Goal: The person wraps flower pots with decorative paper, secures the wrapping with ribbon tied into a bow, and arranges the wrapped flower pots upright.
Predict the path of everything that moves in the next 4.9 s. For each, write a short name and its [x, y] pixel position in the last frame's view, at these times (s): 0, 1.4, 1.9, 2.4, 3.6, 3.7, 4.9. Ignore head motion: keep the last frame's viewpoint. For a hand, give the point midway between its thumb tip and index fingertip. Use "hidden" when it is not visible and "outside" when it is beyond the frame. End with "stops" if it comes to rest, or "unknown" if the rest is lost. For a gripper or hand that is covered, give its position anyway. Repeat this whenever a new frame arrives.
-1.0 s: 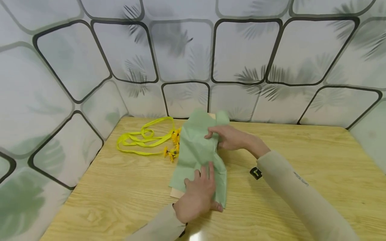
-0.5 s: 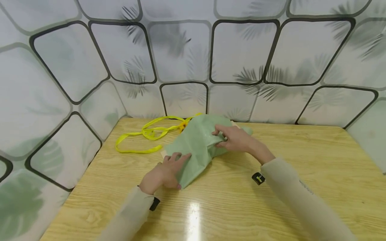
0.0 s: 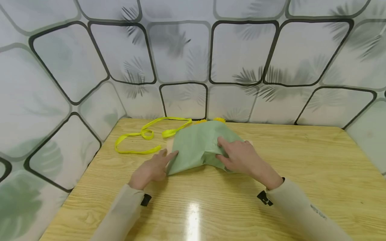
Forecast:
pot of yellow sunflowers: [208, 121] [216, 119] stops
yellow ribbon: [147, 135] hidden [134, 135] stops
right hand: [219, 153] [217, 153] [215, 152] [218, 150] [211, 148] stops

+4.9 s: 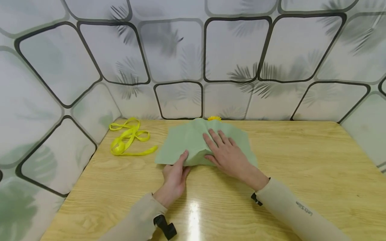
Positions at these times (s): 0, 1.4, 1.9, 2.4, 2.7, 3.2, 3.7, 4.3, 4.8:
green and cream wrapping paper: [202, 143] [212, 145] [212, 144] [212, 148] [213, 149] stops
pot of yellow sunflowers: [213, 118] [213, 118] [213, 118] [200, 128] [199, 130] [194, 134] [191, 133] stops
left hand: [183, 151] [203, 142] [202, 143] [204, 151] [202, 147] [208, 148] [208, 151] [208, 152] [211, 154]
right hand: [205, 146] [210, 141] [211, 144] [211, 151] [212, 153] [213, 152] [216, 148] [218, 145] [220, 148]

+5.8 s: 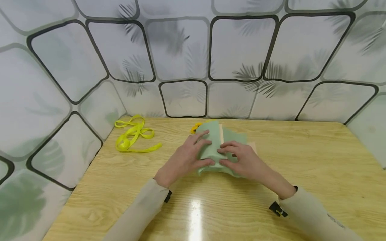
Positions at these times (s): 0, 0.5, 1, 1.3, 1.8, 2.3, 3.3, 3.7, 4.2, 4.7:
green and cream wrapping paper: [218, 149] [223, 150] [227, 150] [227, 150] [227, 150] [226, 149] [226, 149] [222, 148] [216, 146] [213, 145]
left hand: [213, 153] [217, 153] [217, 153] [217, 153] [217, 153] [220, 155] [220, 154] [221, 155] [217, 151] [216, 150]
right hand: [220, 157] [248, 149] [255, 144] [255, 144] [247, 146] [241, 139] [244, 152] [235, 143] [223, 143] [218, 153]

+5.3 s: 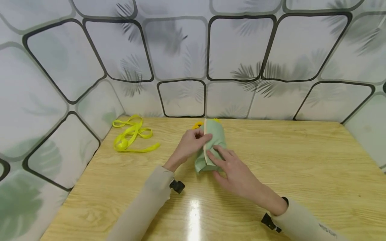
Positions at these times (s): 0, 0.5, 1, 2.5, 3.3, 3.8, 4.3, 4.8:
pot of yellow sunflowers: [201, 124] [205, 124] [200, 125] [208, 125] [208, 125] [207, 125] [210, 127] [209, 128]
left hand: [209, 139] [207, 139] [207, 140] [213, 152] [211, 154] [212, 154] [214, 157] [211, 162]
right hand: [209, 161] [217, 149] [213, 154] [219, 157] [216, 161] [216, 158] [218, 162] [218, 163]

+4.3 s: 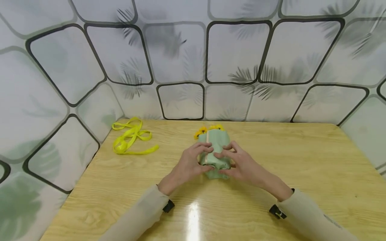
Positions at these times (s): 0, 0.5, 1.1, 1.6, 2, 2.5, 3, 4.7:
yellow ribbon: [131, 137] [131, 137] [131, 137] [133, 134] [141, 129] [151, 128] hidden [143, 137]
left hand: [212, 159] [209, 163] [209, 162] [146, 149] [158, 136] [132, 103] unknown

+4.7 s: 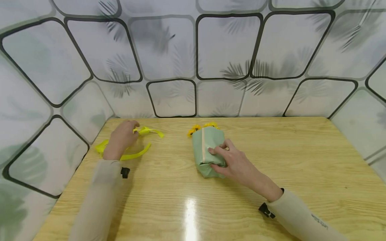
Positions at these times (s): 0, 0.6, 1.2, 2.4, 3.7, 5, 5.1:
yellow ribbon: [134, 137] [136, 140] [130, 140] [147, 139] [149, 139] [159, 132] [167, 131]
left hand: [142, 130] [148, 115] [175, 110] [206, 120] [210, 161] stops
right hand: [209, 159] [209, 159] [209, 159] [209, 159] [218, 146] [264, 129] [272, 130]

